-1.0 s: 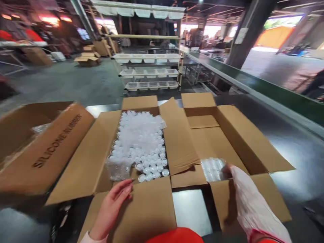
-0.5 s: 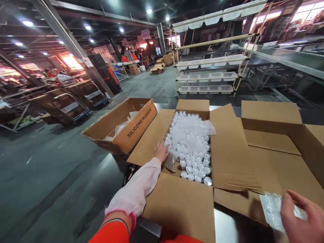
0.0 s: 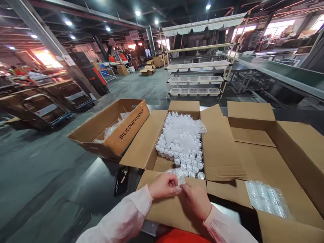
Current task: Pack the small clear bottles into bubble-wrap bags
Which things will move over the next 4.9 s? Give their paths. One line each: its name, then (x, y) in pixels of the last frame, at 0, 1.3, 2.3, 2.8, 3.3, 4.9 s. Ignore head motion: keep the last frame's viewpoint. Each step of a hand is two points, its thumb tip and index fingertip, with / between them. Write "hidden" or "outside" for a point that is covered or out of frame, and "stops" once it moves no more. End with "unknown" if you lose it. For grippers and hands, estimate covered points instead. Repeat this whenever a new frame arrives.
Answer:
bubble-wrap bag: (181, 182) (200, 194) (183, 186) (165, 189) (155, 193) outside
small clear bottle: hidden (187, 201) (182, 186) (177, 187) (170, 187) (215, 223)
left hand: (178, 193)/(177, 189) (189, 209)/(191, 200) (181, 193)/(187, 186) (182, 194)/(181, 190) (176, 185)/(176, 190) (200, 220)/(209, 203)
right hand: (184, 192)/(180, 189) (196, 197)/(192, 195) unknown

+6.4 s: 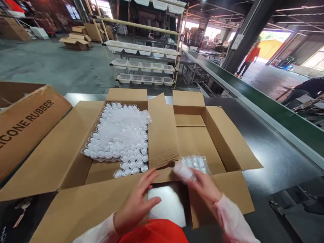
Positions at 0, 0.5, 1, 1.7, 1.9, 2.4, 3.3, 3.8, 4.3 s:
bubble-wrap bag: (185, 172) (197, 169) (206, 167) stops
bubble-wrap bag: hidden hidden (120, 133) (136, 166) (139, 178) (136, 179) (154, 166) (158, 169) (151, 177)
small clear bottle: hidden hidden hidden hidden hidden hidden (108, 170) (115, 197) (125, 194)
left hand: (158, 196)/(159, 174) (116, 179)/(112, 172) (113, 148)/(114, 140) (124, 174)/(128, 152) (124, 184)/(131, 167) (123, 182)/(126, 177) (104, 171)/(104, 167) (98, 218)/(116, 197) (117, 211)/(126, 200)

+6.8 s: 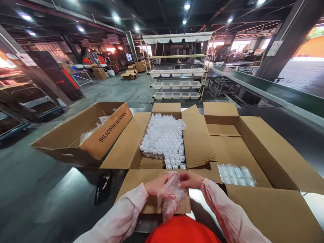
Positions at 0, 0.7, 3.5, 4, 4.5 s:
bubble-wrap bag: (171, 194) (183, 176) hidden hidden hidden
small clear bottle: (171, 189) (182, 182) hidden hidden hidden
bubble-wrap bag: hidden hidden (174, 165) (212, 147) (187, 173)
left hand: (175, 202)/(181, 178) (178, 176)/(180, 173) (163, 156)/(167, 158) (166, 165)/(166, 161) (157, 152)/(158, 149)
right hand: (176, 184)/(177, 181) (187, 183)/(181, 171) (186, 163)/(182, 164) (205, 142)/(204, 151) (178, 173)/(178, 182)

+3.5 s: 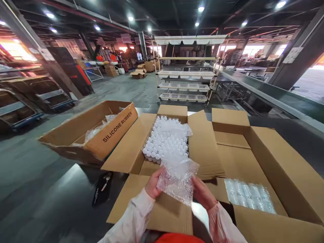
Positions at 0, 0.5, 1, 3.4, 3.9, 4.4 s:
bubble-wrap bag: (177, 178) (223, 165) (191, 188) hidden hidden (185, 185)
small clear bottle: hidden (166, 172) (160, 170) hidden hidden (181, 205)
left hand: (167, 167)/(170, 169) (168, 174)/(168, 169) (160, 161)/(161, 157) unknown
right hand: (191, 178)/(186, 177) (215, 159)/(212, 167) (181, 186)/(180, 196) unknown

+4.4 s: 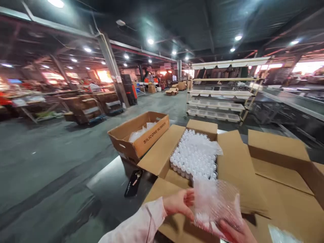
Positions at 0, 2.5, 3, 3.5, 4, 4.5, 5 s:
bubble-wrap bag: hidden (199, 144) (201, 171) (212, 187) (222, 202) (223, 209) (225, 210)
small clear bottle: hidden hidden hidden hidden (192, 182) (185, 177) (204, 215)
left hand: (193, 220)/(202, 190) (197, 150)/(201, 150) (197, 158)/(191, 152) (192, 188)/(187, 179) (193, 184)/(193, 179) (188, 171)/(189, 171) (207, 212)/(209, 216)

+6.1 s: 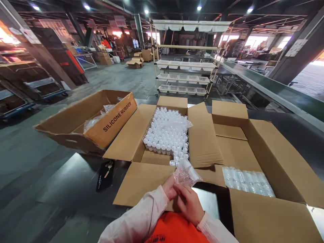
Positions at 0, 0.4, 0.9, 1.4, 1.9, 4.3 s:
bubble-wrap bag: (186, 175) (183, 186) (186, 166) (186, 178) (185, 183) hidden
small clear bottle: (188, 171) (184, 178) (187, 180) (187, 189) (185, 183) hidden
right hand: (179, 197)/(172, 188) (190, 190)/(185, 168) (193, 181)/(191, 176) (194, 196)/(188, 178) (194, 182)/(189, 177) (187, 169)/(187, 163)

